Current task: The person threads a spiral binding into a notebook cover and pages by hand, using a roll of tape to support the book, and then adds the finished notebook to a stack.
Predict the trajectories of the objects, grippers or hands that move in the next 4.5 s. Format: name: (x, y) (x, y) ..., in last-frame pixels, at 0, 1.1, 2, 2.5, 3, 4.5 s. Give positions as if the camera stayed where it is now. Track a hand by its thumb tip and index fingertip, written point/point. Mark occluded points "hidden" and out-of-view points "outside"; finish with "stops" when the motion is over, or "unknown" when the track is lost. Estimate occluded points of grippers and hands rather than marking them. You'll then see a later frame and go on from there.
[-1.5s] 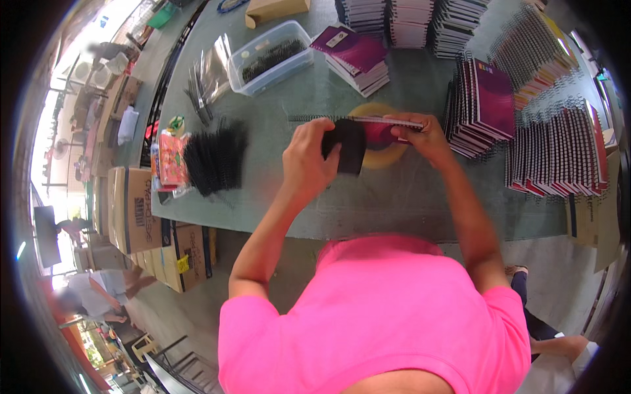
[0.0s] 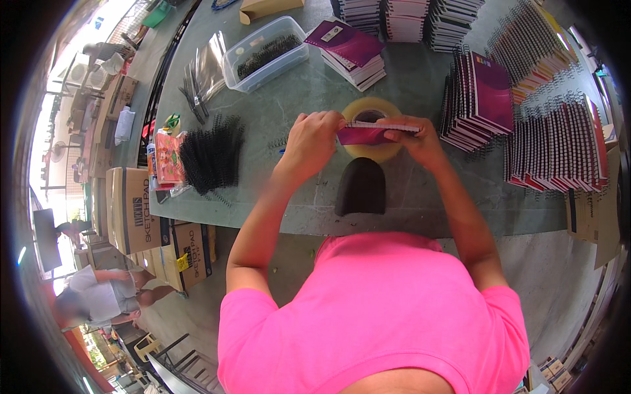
black rubber pad: (362, 187) (362, 187) (362, 187) (362, 187) (367, 186) (356, 118)
blue-handled cutting pliers: (282, 151) (317, 163) (336, 139) (334, 139) (308, 148) (308, 148)
purple notebook: (373, 133) (358, 132) (358, 134) (359, 133) (373, 125) (389, 131)
black spiral coil: (345, 124) (315, 129) (323, 120) (323, 117) (340, 114) (386, 123)
left hand: (333, 130)/(338, 122) (307, 181)/(306, 162) (329, 153)/(323, 133) (325, 151)/(317, 143) (364, 177)/(358, 155) (361, 132)/(362, 115)
right hand: (385, 137)/(377, 122) (354, 124)/(356, 113) (359, 130)/(360, 119) (361, 128)/(360, 115) (386, 131)/(382, 117) (387, 145)/(378, 129)

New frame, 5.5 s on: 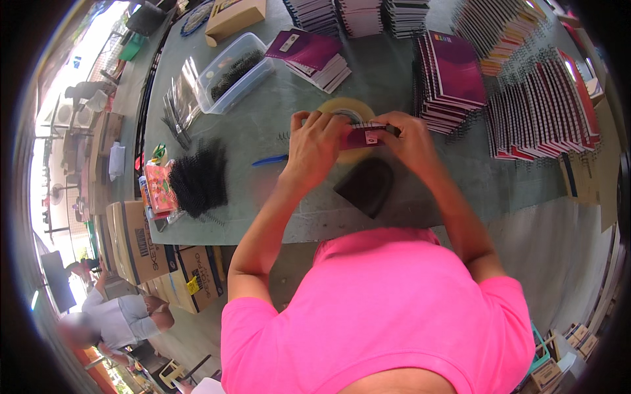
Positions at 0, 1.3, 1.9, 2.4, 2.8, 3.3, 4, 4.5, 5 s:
purple notebook: (363, 136) (362, 128) (354, 125) (354, 129) (358, 128) (362, 125) (360, 130) (460, 60) (449, 61)
black spiral coil: (353, 126) (354, 120) (349, 118) (351, 118) (358, 118) (358, 117) (357, 126) (437, 57) (428, 63)
left hand: (341, 136)/(344, 123) (348, 131)/(347, 119) (335, 128)/(342, 113) (339, 124)/(347, 109) (344, 131)/(351, 118) (358, 127)/(360, 112) (355, 131)/(355, 95) (332, 113)/(324, 94) (318, 80)/(317, 52)
right hand: (376, 135)/(371, 123) (365, 131)/(360, 115) (364, 126)/(357, 115) (370, 127)/(360, 120) (371, 123)/(360, 118) (367, 128)/(364, 121) (372, 132)/(369, 120) (450, 97)/(447, 78) (441, 105)/(442, 85)

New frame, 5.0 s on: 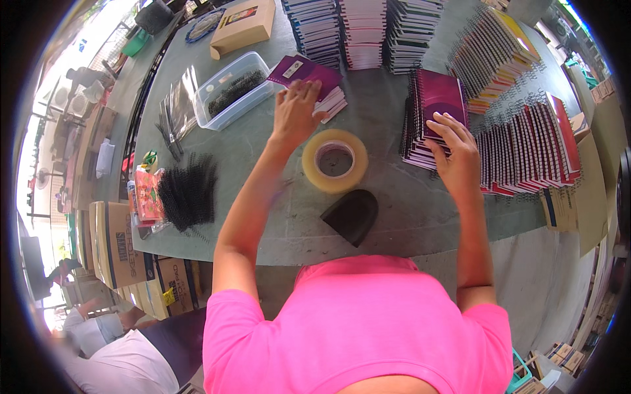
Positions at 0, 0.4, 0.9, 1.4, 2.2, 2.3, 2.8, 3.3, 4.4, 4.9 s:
purple notebook: hidden hidden (300, 77) (300, 77) (300, 77) (303, 74) (322, 123) (349, 141) (321, 157) (325, 159)
loose purple cover with white label: (304, 75) (301, 76) (254, 75) (197, 98) (192, 106) stops
left hand: (314, 109)/(316, 82) (309, 90)/(316, 82) (261, 82)/(265, 76) (191, 113)/(191, 116) (248, 93)/(246, 78) (285, 104)/(288, 91) (307, 142)/(299, 119) (345, 161)/(342, 144) (243, 203)/(241, 200) (217, 203)/(213, 208)
right hand: (428, 143)/(431, 124) (429, 141)/(433, 121) (432, 135)/(437, 120) (438, 130)/(441, 118) (334, 100)/(325, 78) (317, 99)/(307, 79) (346, 126)/(342, 117) (352, 150)/(358, 138) (314, 156)/(315, 149) (319, 159)/(318, 153)

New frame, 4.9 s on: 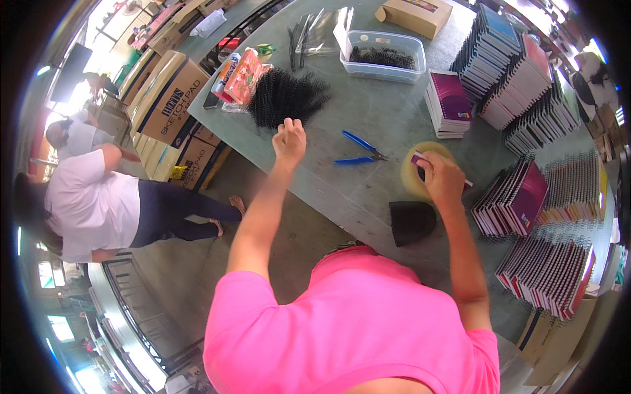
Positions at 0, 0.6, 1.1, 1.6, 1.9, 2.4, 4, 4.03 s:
black rubber pad: (412, 222) (412, 222) (412, 222) (412, 222) (412, 222) (417, 233) (439, 168) (439, 175)
purple notebook: (426, 164) (430, 154) (434, 153) (434, 156) (440, 156) (439, 161) (448, 172) (450, 172)
black spiral coil: (290, 118) (305, 99) (406, 135) (415, 134) (418, 130) (389, 125) (423, 128) (426, 128)
left hand: (301, 129)/(295, 130) (306, 100)/(299, 99) (412, 141)/(414, 133) (420, 130)/(419, 128) (410, 133)/(417, 123) (412, 225)/(419, 210) (436, 149)/(447, 137) (437, 149)/(448, 138)
right hand: (421, 161)/(424, 156) (427, 147)/(430, 144) (427, 145)/(427, 138) (426, 149)/(425, 139) (426, 139)/(429, 132) (425, 144)/(430, 134) (439, 176)/(441, 161) (440, 176)/(441, 161)

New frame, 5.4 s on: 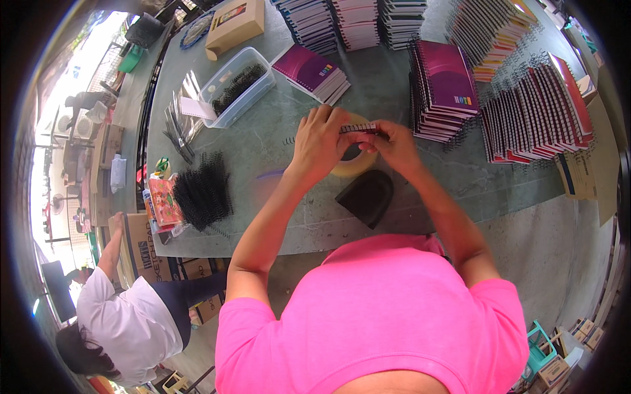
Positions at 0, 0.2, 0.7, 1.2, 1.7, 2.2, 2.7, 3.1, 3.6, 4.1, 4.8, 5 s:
purple notebook: (353, 133) (355, 133) (360, 136) (344, 134) (322, 140) (343, 106) (446, 70) stops
purple notebook: (305, 68) (305, 68) (305, 68) (305, 68) (305, 68) (305, 68) (305, 68) (302, 67) (315, 86) (325, 110) (355, 116) (358, 115)
black spiral coil: (347, 129) (351, 128) (336, 132) (338, 128) (320, 135) (342, 89) (422, 63) (424, 73) hidden hidden hidden hidden
left hand: (348, 136)/(345, 121) (355, 134)/(354, 118) (357, 132)/(359, 124) (367, 133)/(366, 121) (367, 138)/(367, 122) (323, 129)/(316, 103) (445, 123)/(436, 70) (321, 92)/(306, 71) (322, 101)/(323, 94) (309, 108)/(324, 112) (351, 124)/(355, 118) (348, 123)/(353, 119)
right hand: (363, 135)/(360, 133) (364, 137)/(362, 136) (370, 134)/(363, 130) (371, 136)/(364, 130) (368, 139)/(365, 130) (401, 99)/(391, 83) (462, 85)/(467, 68) (454, 80)/(466, 55) (349, 114)/(340, 86) (342, 131)/(345, 112) (346, 141)/(355, 109) (358, 135)/(358, 111)

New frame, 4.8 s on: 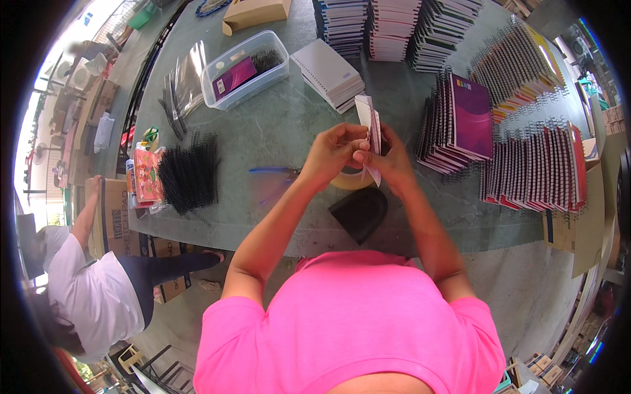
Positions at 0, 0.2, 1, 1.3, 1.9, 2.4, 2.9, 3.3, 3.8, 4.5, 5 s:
purple notebook: (369, 133) (372, 132) (352, 143) (353, 139) (353, 155) (337, 160) (335, 154) (329, 154) (329, 155) (332, 152) (342, 146)
loose purple cover with colourful logo: (378, 138) (387, 141) (326, 69) stops
black spiral coil: hidden hidden hidden hidden hidden hidden (212, 179) (206, 169) (214, 168) (176, 213) (318, 167)
left hand: (363, 139)/(366, 133) (360, 138)/(364, 134) (329, 135)/(324, 120) (327, 145)/(318, 123) (348, 166)/(346, 154) (339, 168)/(337, 154) (224, 183)/(218, 186) (212, 173)/(210, 179) (218, 165)/(214, 170) (184, 209)/(175, 211) (313, 167)/(315, 152)
right hand: (354, 156)/(367, 123) (367, 152)/(369, 125) (398, 149)/(364, 133) (372, 152)/(374, 134) (357, 166)/(362, 155) (340, 159)/(337, 150) (343, 150)/(339, 142) (338, 154)/(335, 147) (338, 154)/(336, 148) (338, 148)/(335, 142) (338, 142)/(334, 136)

